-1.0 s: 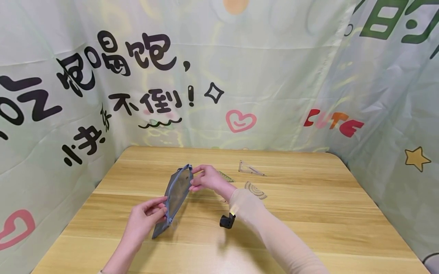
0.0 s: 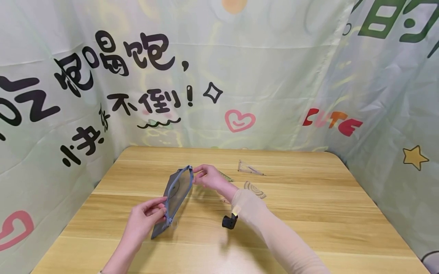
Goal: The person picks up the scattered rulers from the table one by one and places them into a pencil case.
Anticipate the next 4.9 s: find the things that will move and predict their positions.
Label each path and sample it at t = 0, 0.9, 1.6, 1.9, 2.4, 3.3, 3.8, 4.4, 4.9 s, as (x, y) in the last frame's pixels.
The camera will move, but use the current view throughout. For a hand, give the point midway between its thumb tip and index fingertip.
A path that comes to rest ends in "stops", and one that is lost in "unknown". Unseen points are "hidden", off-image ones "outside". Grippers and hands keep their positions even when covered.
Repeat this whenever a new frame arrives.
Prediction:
right hand: (196, 178) (201, 176) (209, 174) (214, 170) (223, 165) (236, 161) (242, 161) (248, 163) (251, 166)

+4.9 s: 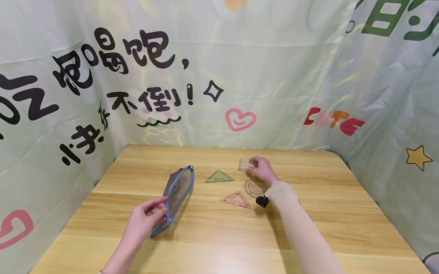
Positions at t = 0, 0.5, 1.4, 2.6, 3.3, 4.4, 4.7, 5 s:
right hand: (252, 166) (253, 167) (256, 169) (257, 171) (257, 173) (257, 168) stops

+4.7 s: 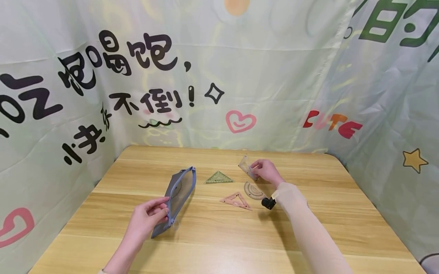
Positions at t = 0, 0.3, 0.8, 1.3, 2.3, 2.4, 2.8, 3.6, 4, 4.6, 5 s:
clear triangle ruler: (246, 166) (245, 165) (242, 166) (238, 165) (226, 167) (225, 167) (219, 170) (207, 174) (201, 177) (196, 179) (191, 179)
right hand: (256, 170) (256, 169) (252, 168) (247, 168) (236, 169) (234, 170) (229, 172) (217, 176) (211, 179) (204, 182) (199, 181)

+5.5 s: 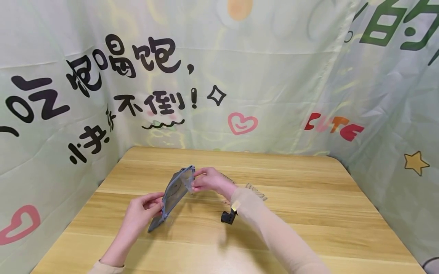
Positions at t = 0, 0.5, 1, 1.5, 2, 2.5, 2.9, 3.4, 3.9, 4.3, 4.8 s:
clear triangle ruler: (187, 180) (183, 183) (180, 185) (179, 186) hidden hidden hidden hidden hidden hidden hidden
right hand: (195, 181) (190, 181) (187, 182) (186, 183) (184, 182) (188, 181) (192, 180) (193, 179) (196, 179) (199, 177) (205, 176)

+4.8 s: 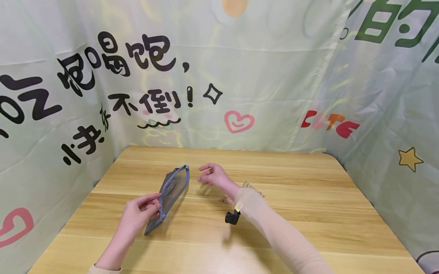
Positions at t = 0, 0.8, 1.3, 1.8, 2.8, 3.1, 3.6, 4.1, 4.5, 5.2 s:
right hand: (202, 175) (212, 176) (220, 177) (230, 177) (245, 180) (248, 182) (252, 186) (253, 190) stops

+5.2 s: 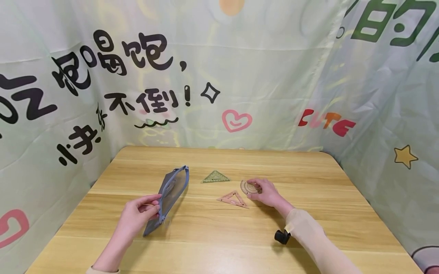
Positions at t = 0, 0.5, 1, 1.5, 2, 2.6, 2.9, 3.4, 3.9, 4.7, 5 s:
clear protractor: (249, 188) (250, 188) (250, 188) (251, 188) (251, 187) (251, 183) (249, 181) (246, 180) (238, 181) (226, 180) (222, 180)
right hand: (252, 190) (253, 191) (254, 191) (257, 190) (257, 189) (257, 184) (256, 183) (253, 182) (246, 183) (233, 180) (229, 179)

